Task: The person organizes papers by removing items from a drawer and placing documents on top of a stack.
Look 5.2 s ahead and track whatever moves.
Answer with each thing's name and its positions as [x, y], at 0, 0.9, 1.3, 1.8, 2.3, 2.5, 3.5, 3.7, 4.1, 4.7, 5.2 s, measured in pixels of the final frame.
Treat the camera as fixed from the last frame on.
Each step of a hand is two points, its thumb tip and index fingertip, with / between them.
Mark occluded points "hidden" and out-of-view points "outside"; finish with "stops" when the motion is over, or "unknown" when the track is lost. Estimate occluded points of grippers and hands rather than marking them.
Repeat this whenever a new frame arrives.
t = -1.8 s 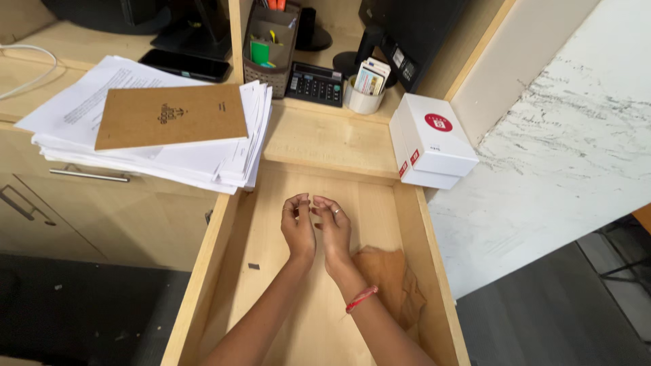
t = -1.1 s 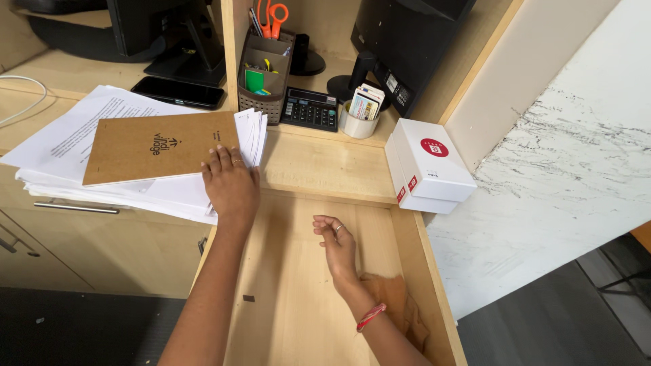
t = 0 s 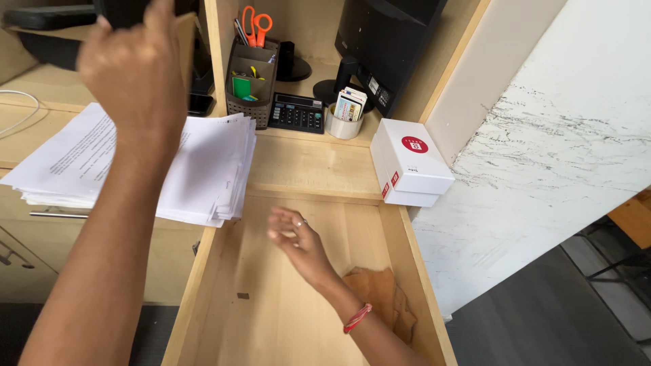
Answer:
brown notebook: [183, 46] [318, 257] [299, 265] [319, 274] [322, 279] [321, 281] [316, 285] [317, 288] [327, 304] [320, 293] [316, 268]
orange cloth: [382, 299] [382, 299] [365, 310] [303, 258] [319, 255] [324, 249] [327, 261] [327, 251] [352, 254] [362, 251] [352, 248]
left hand: [153, 32]/[162, 17] [276, 238]/[287, 236] [259, 248]/[272, 248] [281, 248]/[306, 253] [286, 252]/[300, 254] [287, 254]/[296, 256] [281, 254]/[294, 258] [291, 260]/[299, 257] [310, 271]/[317, 270] [301, 233]/[310, 234] [275, 224]/[290, 225]
right hand: [271, 232]/[273, 210] [362, 248]/[352, 243] [362, 291]/[357, 275] [294, 280]/[295, 245] [297, 254]/[294, 227] [305, 247]/[303, 220] [298, 272]/[297, 243] [303, 260]/[302, 231] [327, 222]/[328, 226] [336, 219]/[340, 222] [358, 219]/[354, 222]

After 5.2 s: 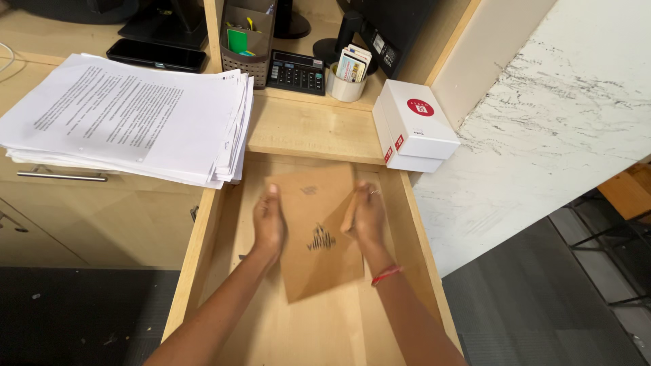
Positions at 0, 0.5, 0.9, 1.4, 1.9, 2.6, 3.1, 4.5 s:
brown notebook: [318, 233] [337, 239] [323, 255] [316, 243] [312, 231] [329, 192] [292, 197] [256, 201]
orange cloth: [352, 213] [355, 212] [358, 211] [361, 209] [373, 212] [370, 231] [338, 243] [295, 257]
left hand: [274, 188]/[289, 189] [283, 185]/[271, 178] [300, 189]/[293, 209] [283, 182]/[279, 203] [264, 182]/[267, 201] [258, 187]/[269, 203] [268, 198]/[275, 199] [290, 243]/[282, 209]
right hand: [361, 183]/[355, 186] [353, 177]/[353, 194] [316, 191]/[324, 199] [364, 189]/[367, 193] [386, 194]/[371, 194] [377, 207]/[375, 217] [356, 204]/[339, 205] [292, 233]/[296, 224]

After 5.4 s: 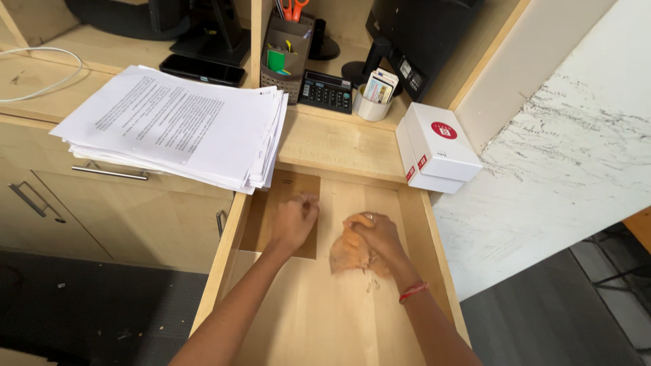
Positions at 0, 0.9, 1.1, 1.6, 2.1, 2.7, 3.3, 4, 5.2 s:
orange cloth: [353, 250] [353, 267] [353, 267] [343, 281] [319, 321] [321, 350] stops
hole-punched sheet with dense text: [171, 120] [171, 120] [171, 120] [167, 118] [162, 120] [279, 173] [335, 252] [334, 268] [366, 248]
left hand: [318, 211]/[315, 204] [231, 184]/[227, 170] [238, 185]/[230, 170] [235, 180]/[229, 164] [230, 164]/[228, 161] [319, 250]/[329, 249] [338, 238]/[336, 218] [301, 215]/[298, 217] [313, 238]/[315, 234]
right hand: [350, 225]/[351, 223] [352, 245]/[354, 243] [352, 246]/[356, 244] [341, 260]/[340, 247] [312, 300]/[304, 285] [358, 220]/[341, 229] [399, 230]/[392, 228] [398, 220]/[411, 198] [359, 257]/[362, 237]

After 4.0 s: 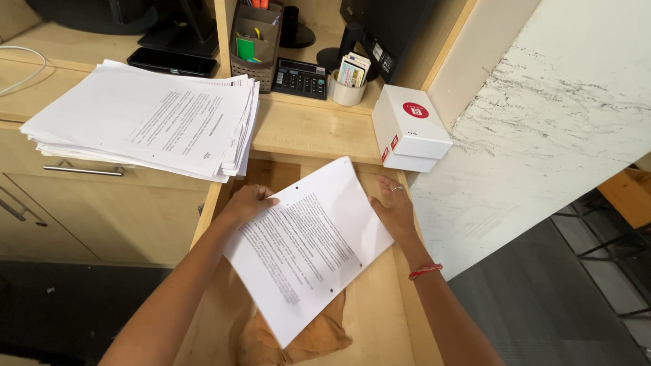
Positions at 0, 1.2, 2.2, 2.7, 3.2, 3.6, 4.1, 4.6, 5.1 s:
orange cloth: [305, 333] [305, 333] [310, 326] [309, 319] stops
hole-punched sheet with dense text: [305, 246] [336, 225] [322, 216] [312, 209] stops
bunch of white printed sheets: [144, 116] [144, 116] [144, 116] [144, 116] [142, 113] [142, 114] [178, 154] [244, 202] [238, 186]
left hand: [275, 201]/[273, 203] [290, 223]/[293, 219] [301, 332]/[293, 316] [268, 178]/[278, 188] [254, 189]/[265, 182] [253, 186]/[261, 176] [246, 179]/[271, 179] [265, 168]/[284, 166] [260, 165]/[280, 161]
right hand: [369, 199]/[380, 177] [337, 238]/[339, 220] unknown

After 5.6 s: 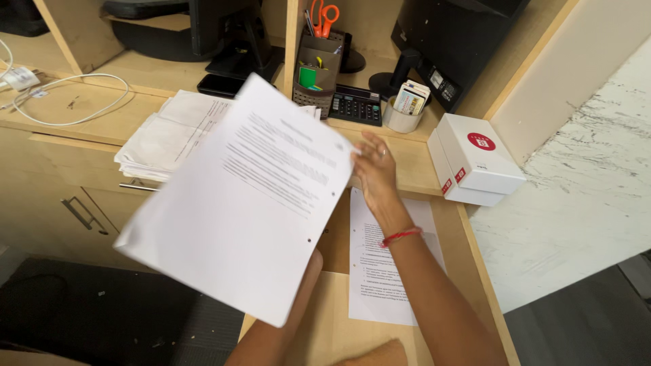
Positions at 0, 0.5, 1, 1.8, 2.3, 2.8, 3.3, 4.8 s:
bunch of white printed sheets: [249, 198] [259, 205] [271, 205] [380, 206] [398, 186] [388, 199] [386, 275] [398, 258]
left hand: [303, 218]/[318, 215] [306, 207]/[320, 203] [304, 205]/[318, 202] [338, 205]/[335, 196] [350, 194]/[337, 179] [349, 201]/[337, 197] [353, 255]/[348, 259] [357, 259]/[356, 241]
right hand: [351, 155]/[360, 134] [354, 167]/[372, 154] [334, 188]/[333, 190] [437, 205]/[443, 184] [427, 201]/[432, 192] [419, 211]/[419, 207] [415, 265]/[416, 258] [401, 268]/[426, 250]

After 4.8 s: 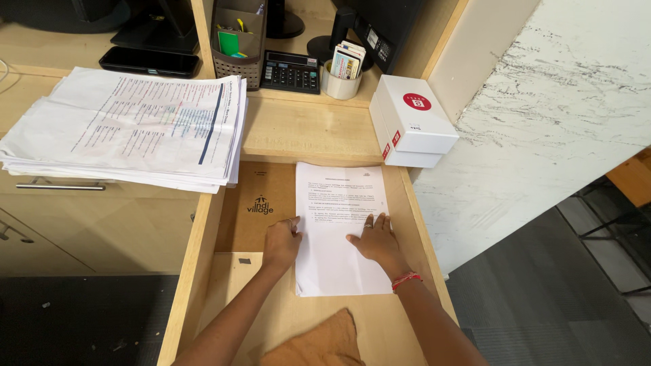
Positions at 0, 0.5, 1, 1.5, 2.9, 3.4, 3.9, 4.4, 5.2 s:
printed sheet with blue stripe: [127, 122] [127, 122] [130, 124] [130, 126] [299, 259] [291, 257] [288, 258] [277, 286] [276, 289]
left hand: [300, 235]/[298, 216] [284, 202]/[292, 208] [260, 198]/[271, 200] [260, 197]/[267, 203] [272, 206]/[276, 206] [261, 203]/[267, 206] [257, 196]/[260, 199] [320, 229]/[316, 225] [317, 223]/[312, 222]
right hand: [349, 236]/[373, 215] [325, 205]/[330, 205] [206, 162]/[235, 188] [221, 160]/[232, 172] [359, 202]/[357, 192] [351, 206]/[350, 198] [355, 200]/[357, 201] [328, 228]/[333, 224] [326, 229]/[327, 221]

